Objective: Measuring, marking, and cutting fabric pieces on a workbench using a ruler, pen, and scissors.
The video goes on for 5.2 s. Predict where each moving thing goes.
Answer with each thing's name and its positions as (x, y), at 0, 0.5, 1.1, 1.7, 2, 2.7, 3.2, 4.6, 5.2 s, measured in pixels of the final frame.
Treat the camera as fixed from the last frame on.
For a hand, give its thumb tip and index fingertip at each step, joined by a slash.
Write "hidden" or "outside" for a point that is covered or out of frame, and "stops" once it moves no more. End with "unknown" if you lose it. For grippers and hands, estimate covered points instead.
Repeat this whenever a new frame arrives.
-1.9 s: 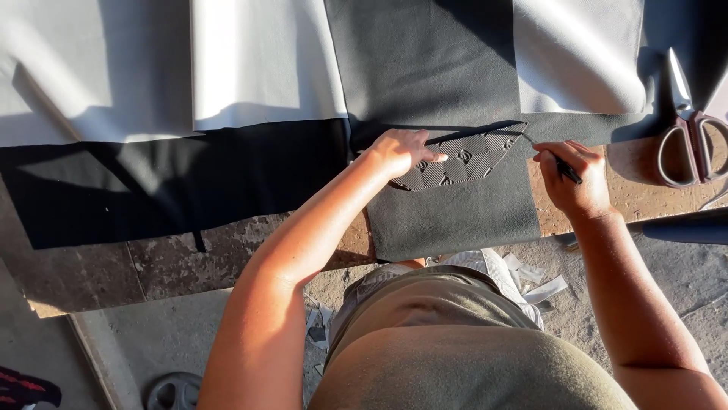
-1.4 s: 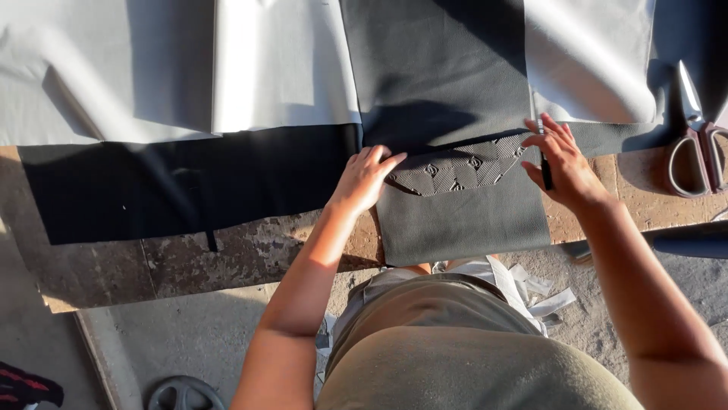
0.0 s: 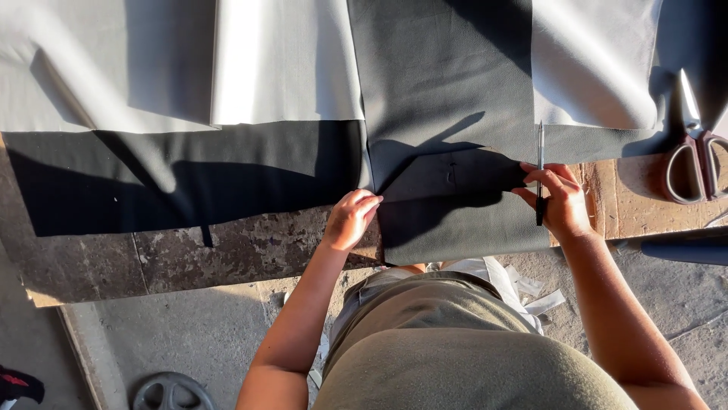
black pen: (540, 177) (543, 174) (535, 162) (425, 141) (554, 132) (510, 137) (722, 62) hidden outside
trapezoid pattern template: (453, 174) (450, 175) (456, 170) (449, 180) (464, 168) (463, 166) (634, 68) (606, 31) (606, 31)
dark rectangular leather piece: (449, 108) (449, 108) (449, 108) (449, 108) (449, 108) (449, 108) (460, 115) (399, 88) outside
left hand: (379, 202)/(381, 202) (377, 203)/(379, 203) (447, 208)/(451, 188) (441, 214)/(452, 191) (439, 209)/(454, 187) (396, 193)/(398, 176) (417, 156)/(413, 163) (330, 115)/(323, 121) outside
right hand: (515, 187)/(527, 181) (516, 186)/(528, 180) (522, 159)/(516, 142) (412, 146)/(416, 158) (541, 127)/(529, 138) (483, 192)/(497, 158) (647, 93)/(684, 61) outside outside

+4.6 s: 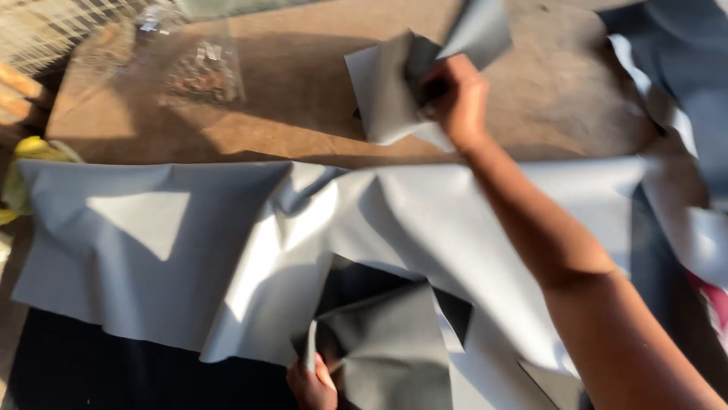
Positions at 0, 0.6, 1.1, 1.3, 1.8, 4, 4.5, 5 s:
black pen: hidden (658, 370) (640, 376) (612, 399) outside hidden hidden hidden
trapezoid pattern template: (555, 387) (555, 387) (555, 387) outside outside hidden hidden hidden
dark rectangular leather piece: (384, 347) (393, 212) (345, 110) stops
dark leather scraps: (421, 74) (343, 147) hidden hidden hidden hidden (325, 87) hidden
large grey-backed leather sheet: (307, 256) (307, 256) (307, 256) (307, 256) (369, 267) (349, 378) (350, 359) (355, 270)
left hand: (316, 356)/(309, 357) (292, 119)/(256, 111) (335, 161)/(317, 162) (265, 316)/(242, 319) (272, 308)/(267, 316) outside (218, 273)/(239, 237) (85, 148)/(74, 133)
right hand: (441, 89)/(433, 90) (582, 348)/(526, 320) (662, 397)/(658, 383) outside/(634, 399) outside unknown

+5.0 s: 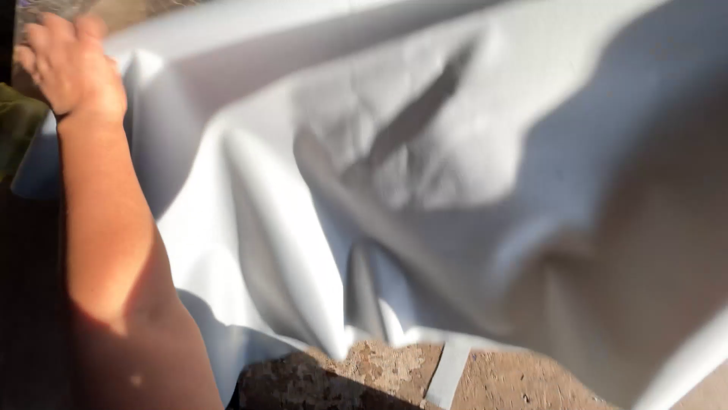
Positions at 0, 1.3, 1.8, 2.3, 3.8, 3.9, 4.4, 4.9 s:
black pen: hidden hidden hidden hidden (383, 295) (350, 311) (189, 389) (203, 387)
large grey-backed leather sheet: (387, 194) (441, 177) (408, 181) (447, 197) (266, 277) (257, 289) (256, 300) (256, 300)
yellow ruler: hidden hidden hidden hidden (278, 302) (241, 307) (135, 334) (135, 334)
left hand: (105, 62)/(94, 40) (658, 285)/(662, 235) (696, 200)/(685, 198) (515, 259)/(522, 240) outside outside (109, 407)/(99, 403) outside/(93, 408)

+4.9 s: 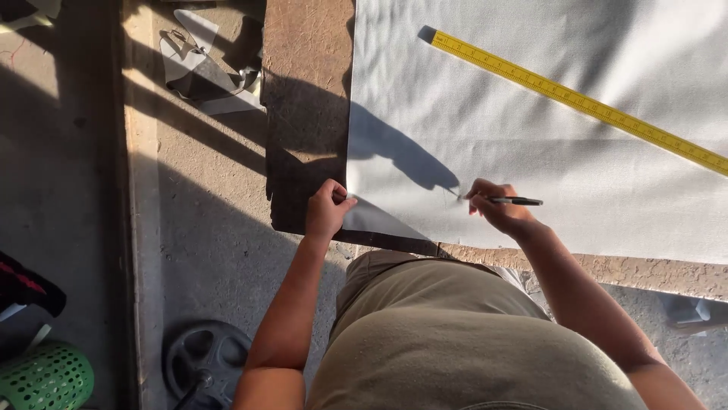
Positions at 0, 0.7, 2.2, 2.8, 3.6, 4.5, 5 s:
black pen: (503, 200) (663, 234) (664, 217) (640, 210) (676, 117) (651, 159) (549, 370)
yellow ruler: (582, 104) (544, 205) (622, 210) (549, 164) (598, 107) (645, 107) (594, 217)
left hand: (355, 203)/(344, 196) (333, 188)/(330, 180) (344, 185)/(339, 178) (359, 136)/(358, 125) (347, 101)/(334, 93) (412, 82)/(396, 60) (570, 188)/(576, 137)
right hand: (476, 198)/(469, 201) (633, 217)/(629, 205) (618, 201)/(613, 203) (615, 183)/(619, 180) (637, 93)/(626, 86) (628, 152)/(646, 135) (537, 319)/(543, 331)

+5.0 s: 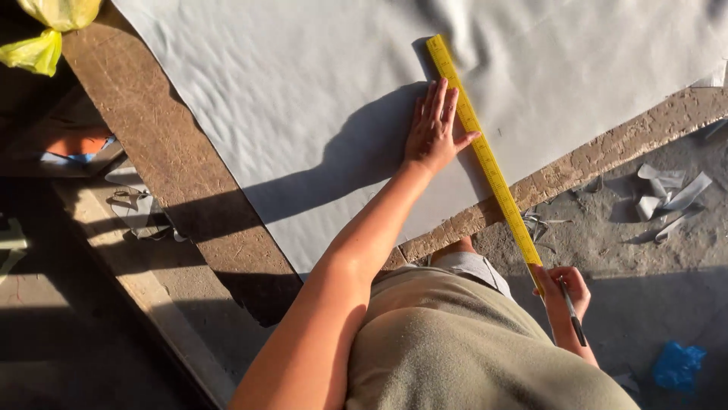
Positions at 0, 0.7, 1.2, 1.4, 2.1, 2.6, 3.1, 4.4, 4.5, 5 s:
black pen: (571, 310) (531, 99) (464, 19) (484, 25) (601, 260) (502, 28) (298, 107) outside stops
yellow ruler: (494, 177) (491, 183) (499, 176) (498, 178) (505, 215) (433, 61) (421, 76) outside stops
large maroon-handled scissors: outside outside outside outside outside outside outside outside outside (659, 178)
left hand: (482, 135)/(456, 89) (476, 141)/(452, 92) (485, 134)/(460, 84) (485, 133)/(459, 82) (398, 159)/(361, 129) (286, 148)/(240, 168) (292, 150)/(244, 168) (521, 199)/(514, 166) (514, 193)/(509, 165) (495, 171)/(499, 159)
right hand: (533, 267)/(546, 275) (493, 79)/(490, 75) (432, 26)/(436, 30) (461, 13)/(452, 24) (580, 261)/(589, 242) (474, 28)/(472, 16) (269, 122)/(274, 124) outside outside (615, 168)/(598, 189)

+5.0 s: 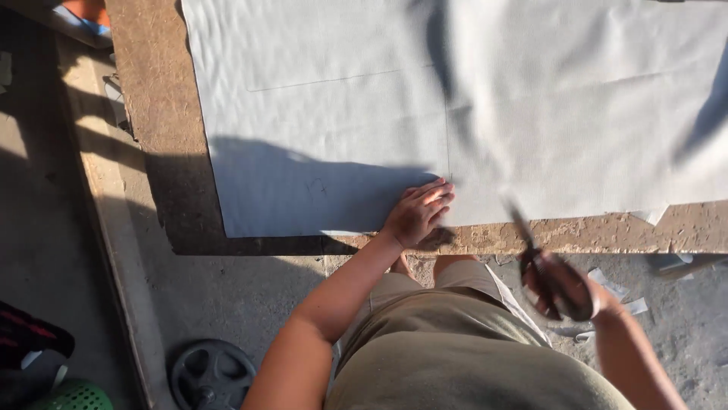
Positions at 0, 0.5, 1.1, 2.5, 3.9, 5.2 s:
large maroon-handled scissors: (540, 264) (468, 314) (452, 277) (405, 117) (329, 69) (683, 18)
left hand: (447, 205)/(455, 197) (449, 224)/(452, 202) (448, 219)/(447, 221) (439, 186)/(434, 185) (450, 120)/(445, 127) (219, 164)/(239, 146)
right hand: (545, 249)/(523, 261) (479, 280)/(460, 294) (456, 254)/(453, 257) (436, 109)/(449, 122) (375, 96)/(386, 89) (720, 15)/(708, 3)

